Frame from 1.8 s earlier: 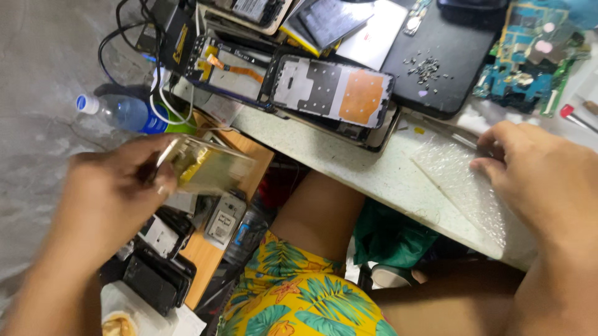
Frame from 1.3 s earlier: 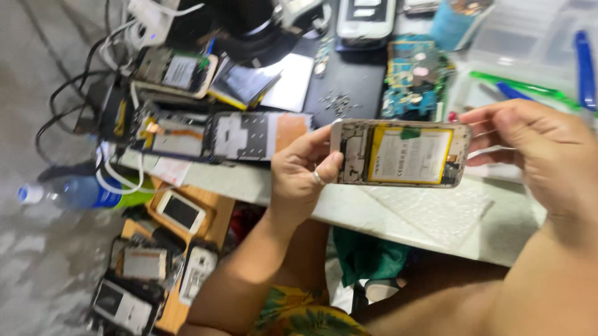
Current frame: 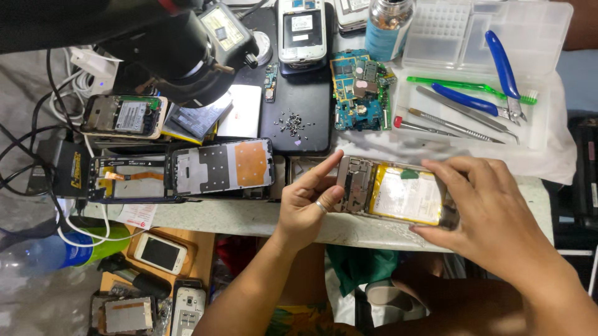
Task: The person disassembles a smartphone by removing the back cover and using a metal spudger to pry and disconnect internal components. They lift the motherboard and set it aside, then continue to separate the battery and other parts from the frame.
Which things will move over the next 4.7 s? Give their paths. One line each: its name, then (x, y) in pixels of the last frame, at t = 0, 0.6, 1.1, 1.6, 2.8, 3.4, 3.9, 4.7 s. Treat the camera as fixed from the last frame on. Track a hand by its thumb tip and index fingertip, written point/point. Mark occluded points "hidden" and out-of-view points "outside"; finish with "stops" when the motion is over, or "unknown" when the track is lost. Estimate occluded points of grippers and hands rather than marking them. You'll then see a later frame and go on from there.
white and gold smartphone with exposed battery: (397, 191) (488, 201) (476, 216) (493, 188) (370, 187) (370, 187) (367, 204) (371, 194)
thin metal spudger: (343, 163) (343, 163) (355, 185) (345, 223) (298, 233) (295, 226) (297, 233) (292, 225)
left hand: (341, 192)/(337, 154) (354, 194)/(361, 178) (354, 193)/(362, 183) (365, 233)/(364, 224) (304, 235)/(313, 221) (300, 214)/(310, 213) (300, 222)/(310, 217) (285, 215)/(300, 219)
right hand: (420, 230)/(427, 158) (505, 243)/(532, 174) (495, 251)/(516, 189) (508, 237)/(532, 166) (467, 181)/(467, 155) (416, 226)/(428, 167) (413, 245)/(433, 194) (409, 230)/(417, 164)

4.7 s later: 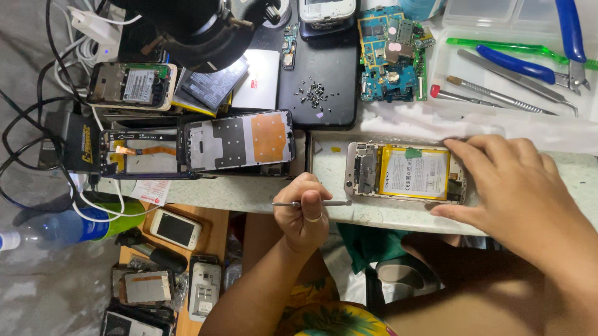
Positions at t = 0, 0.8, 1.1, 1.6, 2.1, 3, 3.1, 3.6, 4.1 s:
white and gold smartphone with exposed battery: (406, 173) (410, 174) (409, 175) (408, 173) (406, 175) (465, 115) (466, 113) (524, 73) (515, 75)
thin metal spudger: (311, 203) (312, 204) (312, 204) (312, 204) (313, 204) (317, 208) (317, 206) (389, 153) (399, 153)
left hand: (310, 195)/(324, 199) (315, 195)/(323, 202) (314, 197)/(321, 205) (314, 197)/(322, 204) (315, 196)/(323, 203) (319, 200)/(326, 205) (324, 199)/(330, 201) (403, 161)/(378, 139) (420, 157)/(410, 139)
right hand: (439, 211)/(453, 140) (439, 208)/(456, 150) (437, 211)/(454, 145) (423, 211)/(438, 141) (406, 209)/(413, 141) (523, 116)/(414, 119) (523, 113)/(414, 116) (571, 87)/(453, 83) (516, 101)/(450, 81)

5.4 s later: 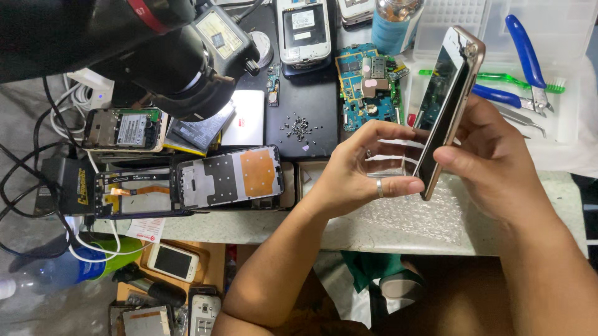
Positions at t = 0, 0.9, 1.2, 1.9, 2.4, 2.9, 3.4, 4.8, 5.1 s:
white and gold smartphone with exposed battery: (448, 110) (458, 111) (460, 110) (458, 114) (455, 120) (453, 120) (464, 122) (456, 178) (449, 177)
left hand: (413, 187)/(411, 136) (416, 174)/(409, 137) (416, 173)/(409, 140) (399, 159)/(395, 133) (399, 159)/(396, 140) (404, 161)/(400, 139) (426, 193)/(399, 124) (425, 217)/(423, 143) (422, 207)/(425, 151)
right hand: (440, 153)/(444, 101) (458, 144)/(443, 113) (460, 144)/(441, 111) (478, 135)/(451, 109) (471, 128)/(441, 118) (482, 127)/(449, 117) (473, 160)/(448, 130) (478, 205)/(452, 156) (481, 195)/(453, 161)

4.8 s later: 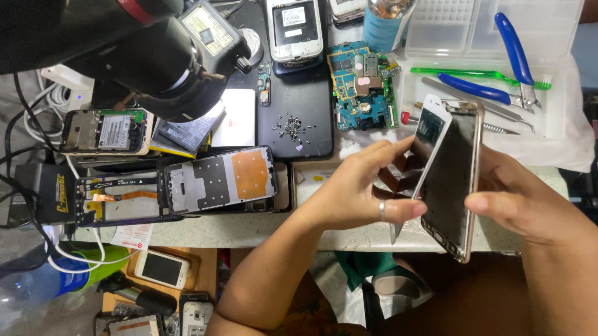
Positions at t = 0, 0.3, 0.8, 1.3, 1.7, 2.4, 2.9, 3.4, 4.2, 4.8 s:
white and gold smartphone with exposed battery: (447, 175) (440, 174) (437, 171) (437, 174) (439, 169) (437, 181) (428, 187) (435, 194) (428, 191) (420, 186)
left hand: (419, 216)/(414, 141) (416, 206)/(416, 149) (417, 194)/(418, 151) (418, 204)/(411, 144) (423, 219)/(416, 130) (412, 224)/(417, 143) (421, 238)/(420, 144) (421, 244)/(421, 149) (407, 185)/(414, 143) (420, 198)/(412, 135)
right hand: (469, 201)/(441, 153) (471, 191)/(442, 157) (466, 177)/(432, 153) (465, 191)/(433, 156) (453, 211)/(435, 144) (442, 237)/(445, 132) (427, 241)/(439, 136) (449, 245)/(447, 143) (445, 164)/(413, 134) (439, 168)/(423, 121)

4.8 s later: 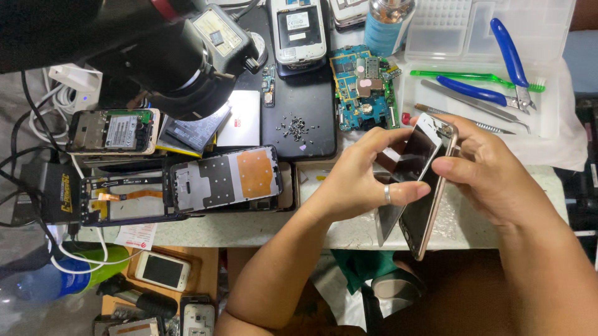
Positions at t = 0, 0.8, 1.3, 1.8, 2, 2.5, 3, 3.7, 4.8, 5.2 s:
white and gold smartphone with exposed battery: (420, 182) (430, 189) (419, 176) (417, 174) (417, 173) (417, 175) (415, 175) (434, 161) (425, 141) (423, 142)
left hand: (421, 192)/(412, 133) (413, 193)/(414, 141) (416, 181)/(407, 127) (429, 178)/(405, 133) (428, 176)/(405, 135) (425, 178)/(399, 127) (423, 178)/(401, 128) (390, 158)/(385, 111) (376, 157)/(373, 139) (366, 161)/(370, 138)
right hand: (439, 163)/(422, 120) (455, 162)/(421, 134) (440, 154)/(410, 132) (446, 147)/(416, 137) (444, 144)/(415, 136) (442, 146)/(415, 133) (438, 148)/(414, 130) (483, 109)/(444, 110) (475, 94)/(441, 92) (473, 98)/(444, 97)

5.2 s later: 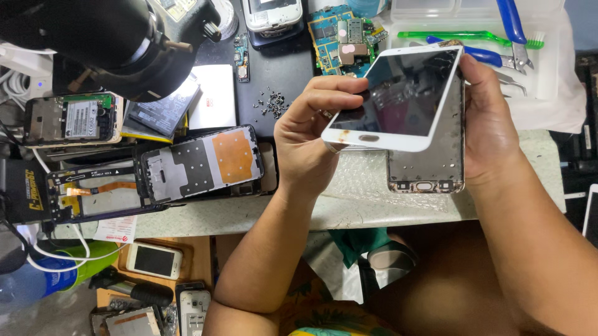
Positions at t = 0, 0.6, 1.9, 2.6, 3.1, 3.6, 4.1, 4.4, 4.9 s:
white and gold smartphone with exposed battery: (413, 112) (414, 118) (419, 130) (426, 135) (459, 106) (438, 93) (420, 104) (425, 109) (428, 95)
left hand: (347, 136)/(352, 111) (342, 129)/(341, 102) (297, 95)/(306, 82) (297, 94)/(311, 83) (379, 145)/(409, 134) (399, 160)/(403, 102) (371, 139)/(382, 113) (380, 147)/(387, 123) (382, 141)/(385, 102)
right hand: (469, 59)/(438, 59) (480, 56)/(422, 64) (453, 63)/(382, 88) (455, 67)/(386, 84) (544, 50)/(449, 57) (488, 74)/(489, 30) (454, 89)/(478, 37) (454, 93)/(481, 37) (451, 89)/(475, 42)

